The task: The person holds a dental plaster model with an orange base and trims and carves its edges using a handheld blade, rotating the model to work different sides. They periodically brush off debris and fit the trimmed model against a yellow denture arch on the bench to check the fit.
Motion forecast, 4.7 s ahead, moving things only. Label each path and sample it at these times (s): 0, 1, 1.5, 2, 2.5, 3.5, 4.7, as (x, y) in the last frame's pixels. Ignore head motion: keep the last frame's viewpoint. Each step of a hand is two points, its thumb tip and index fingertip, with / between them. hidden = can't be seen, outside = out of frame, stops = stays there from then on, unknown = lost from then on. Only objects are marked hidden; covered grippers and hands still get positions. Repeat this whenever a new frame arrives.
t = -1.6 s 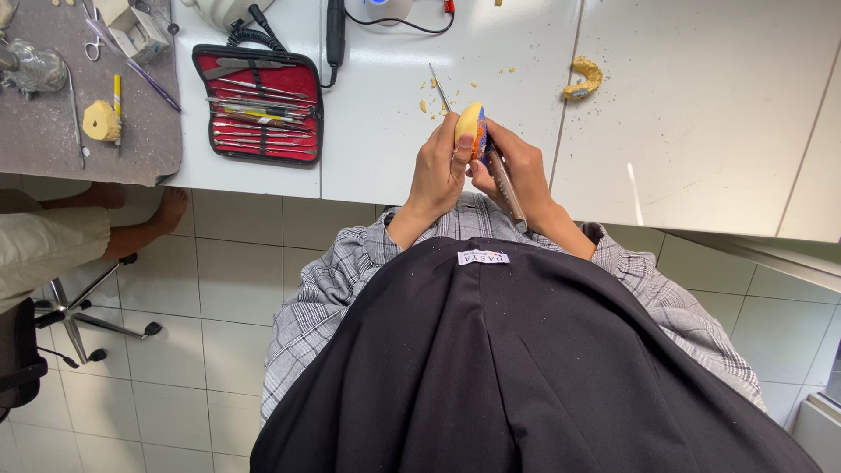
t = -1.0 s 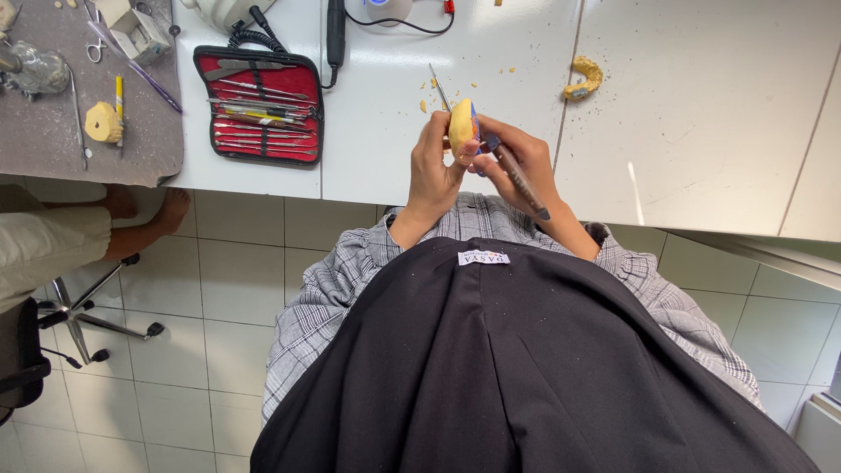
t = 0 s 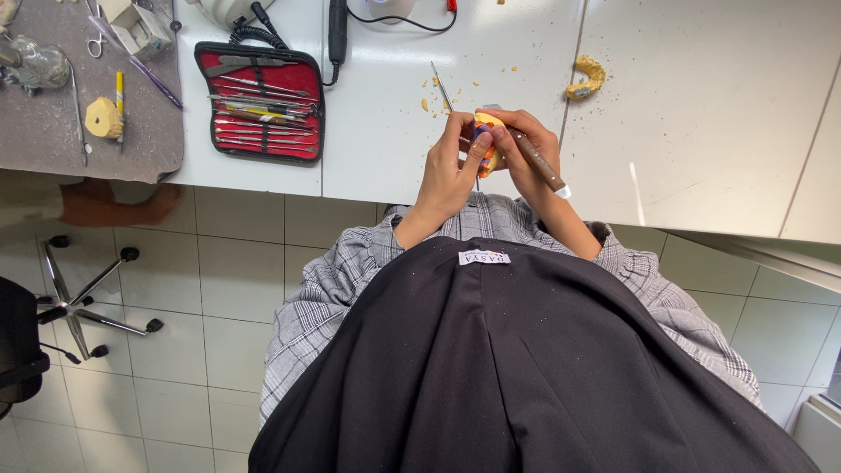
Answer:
yellow plaster dental model in blue and orange impression tray: (488, 139) (458, 171) (450, 164) (444, 156) (447, 108) (437, 103) (445, 131)
plaster knife with brown wooden handle: (528, 150) (490, 201) (493, 190) (485, 180) (483, 133) (469, 129) (486, 167)
left hand: (485, 134)/(480, 124) (463, 174)/(455, 165) (458, 167)/(444, 160) (448, 153)/(437, 150) (460, 97)/(445, 94) (446, 91)/(433, 86) (457, 139)/(432, 103)
right hand: (494, 124)/(484, 108) (464, 170)/(468, 157) (459, 160)/(458, 148) (451, 152)/(450, 143) (456, 105)/(460, 107) (447, 96)/(448, 97) (450, 120)/(458, 106)

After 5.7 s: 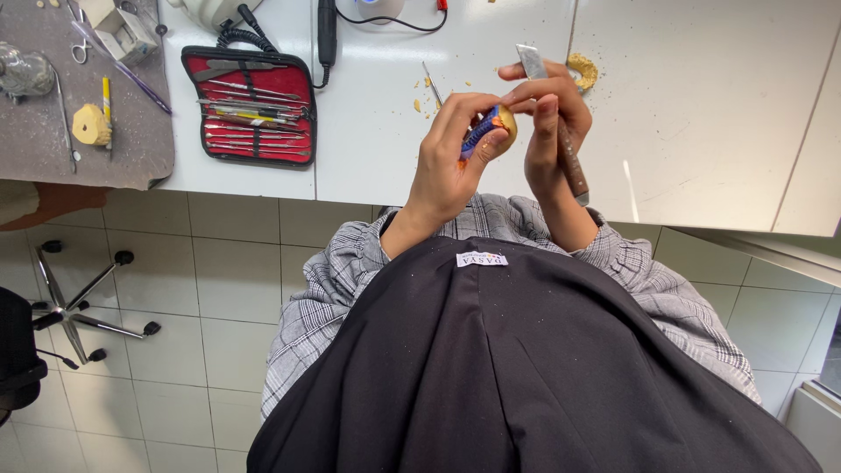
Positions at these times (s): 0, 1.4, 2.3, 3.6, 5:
yellow plaster dental model in blue and orange impression tray: (490, 129) (503, 133) (496, 117) (507, 105) (472, 114)
plaster knife with brown wooden handle: (557, 129) (544, 126) (533, 118) (556, 130) (511, 137)
left hand: (503, 134)/(494, 106) (494, 122)/(496, 108) (494, 124)/(487, 94) (515, 151)/(492, 105) (460, 92)/(464, 100)
right hand: (547, 102)/(512, 99) (541, 91)/(493, 100) (547, 69)/(497, 103) (509, 107)/(523, 89) (469, 116)/(488, 103)

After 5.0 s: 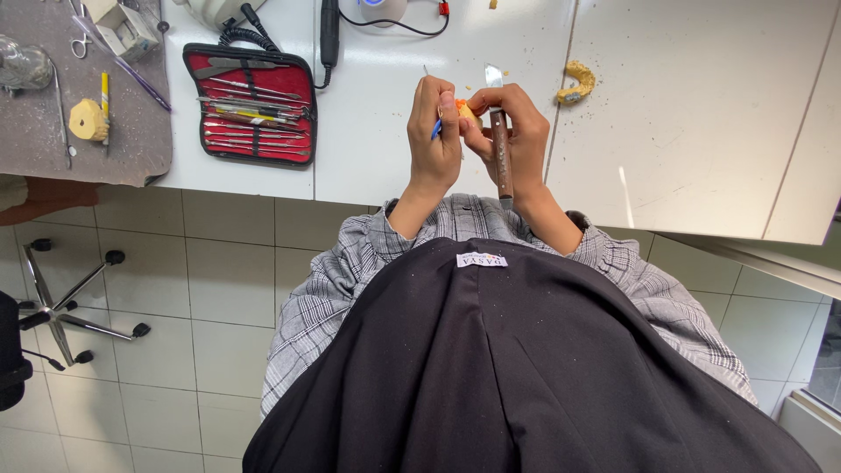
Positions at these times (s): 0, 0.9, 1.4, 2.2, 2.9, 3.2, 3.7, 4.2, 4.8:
yellow plaster dental model in blue and orange impression tray: (460, 113) (464, 110) (456, 117) (460, 113) (481, 100) (461, 127) (450, 126) (450, 130) (444, 133)
plaster knife with brown wooden handle: (499, 135) (502, 131) (508, 133) (491, 127) (528, 126) (515, 149) (547, 148) (522, 170) (511, 171)
left hand: (447, 91)/(451, 99) (453, 88)/(452, 99) (464, 100)/(455, 103) (458, 96)/(453, 102) (438, 138)/(448, 91) (450, 111)/(473, 94) (436, 108)/(457, 95) (441, 109)/(461, 108) (430, 116)/(447, 107)
right hand: (457, 115)/(476, 101) (457, 110)/(478, 99) (465, 110)/(476, 97) (458, 113)/(469, 102) (480, 116)/(490, 81) (479, 140)/(479, 104) (491, 144)/(499, 128) (473, 161)/(481, 150) (463, 163)/(467, 152)

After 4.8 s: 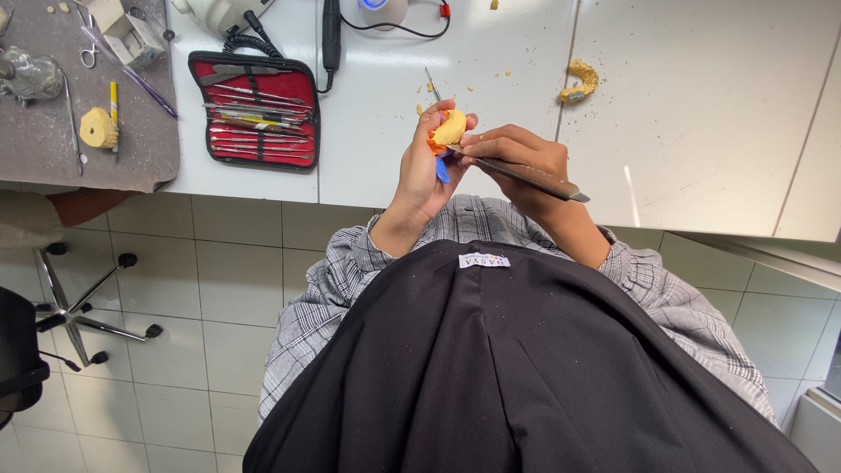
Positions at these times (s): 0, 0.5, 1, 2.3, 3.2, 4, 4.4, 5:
yellow plaster dental model in blue and orange impression tray: (447, 131) (445, 123) (454, 133) (456, 139) (457, 138) (473, 132) (477, 132) (482, 127)
plaster knife with brown wooden handle: (515, 171) (524, 164) (536, 155) (535, 191) (538, 191) (547, 201) (551, 202) (573, 150)
left hand: (432, 114)/(449, 104) (418, 114)/(443, 97) (460, 159)/(455, 107) (465, 175)/(448, 103) (461, 172)/(447, 104) (481, 172)/(457, 93) (485, 173)/(461, 94) (503, 167)/(454, 75)
right hand: (465, 162)/(469, 151) (471, 151)/(479, 142) (481, 156)/(483, 147) (478, 172)/(484, 163) (482, 171)/(487, 161) (496, 170)/(507, 164) (499, 172)/(510, 164) (533, 138)/(537, 124)

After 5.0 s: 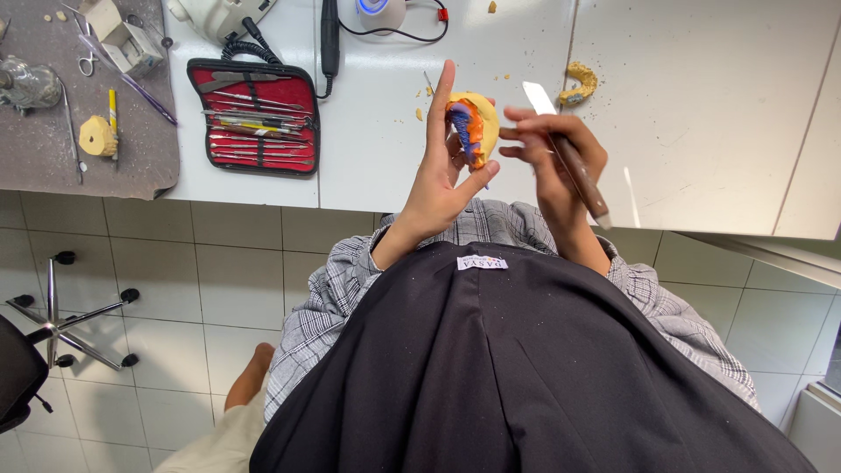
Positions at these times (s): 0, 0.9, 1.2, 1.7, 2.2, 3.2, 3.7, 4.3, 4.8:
yellow plaster dental model in blue and orange impression tray: (473, 129) (474, 149) (472, 148) (472, 138) (465, 136) (472, 148) (470, 142) (465, 146) (454, 145)
plaster knife with brown wooden handle: (565, 150) (534, 163) (533, 163) (524, 156) (504, 158) (509, 163) (500, 165) (495, 172) (552, 143)
left hand: (495, 168)/(443, 78) (483, 186)/(466, 109) (478, 181)/(468, 108) (465, 138)/(464, 117) (460, 129)/(460, 121) (473, 138)/(460, 143) (473, 137)/(456, 142) (467, 139)/(454, 146) (446, 134)/(445, 143)
right hand: (525, 138)/(528, 124) (481, 176)/(506, 150) (482, 177)/(504, 152) (479, 169)/(504, 148) (456, 174)/(487, 143) (464, 186)/(496, 148) (460, 186)/(492, 150) (465, 190)/(483, 156) (554, 130)/(543, 116)

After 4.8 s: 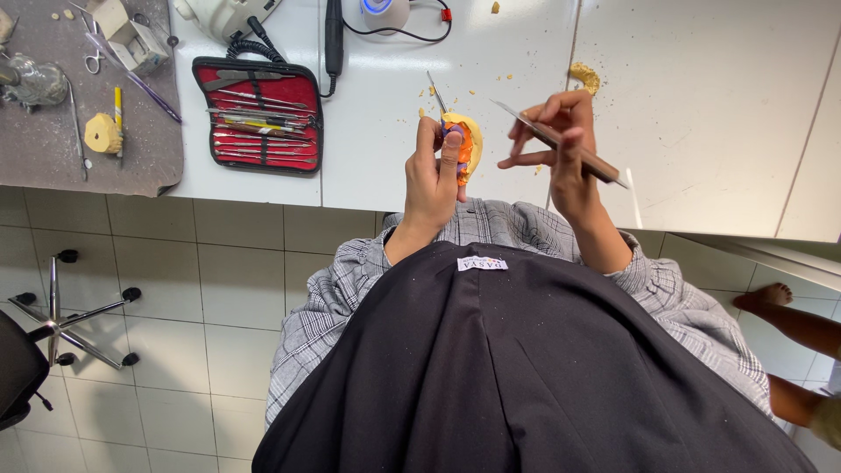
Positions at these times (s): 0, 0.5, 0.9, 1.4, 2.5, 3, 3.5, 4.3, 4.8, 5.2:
yellow plaster dental model in blue and orange impression tray: (461, 145) (450, 133) (450, 131) (458, 132) (482, 140) (481, 137) (484, 130) (483, 128) stops
plaster knife with brown wooden handle: (560, 142) (542, 180) (540, 178) (554, 155) (534, 154) (533, 151) (532, 145) stops
left hand: (454, 134)/(452, 143) (447, 117)/(437, 132) (453, 119)/(440, 131) (444, 121)/(454, 123) (495, 151)/(481, 129) (483, 147)/(479, 125) (486, 132)/(478, 111) (484, 129)/(479, 110) stops
right hand: (562, 129)/(550, 116) (513, 168)/(520, 159) (513, 166)/(519, 159) (531, 141)/(520, 126) (486, 156)/(494, 136) (487, 155)/(493, 137) (489, 139)/(494, 124) (489, 136)/(494, 122) stops

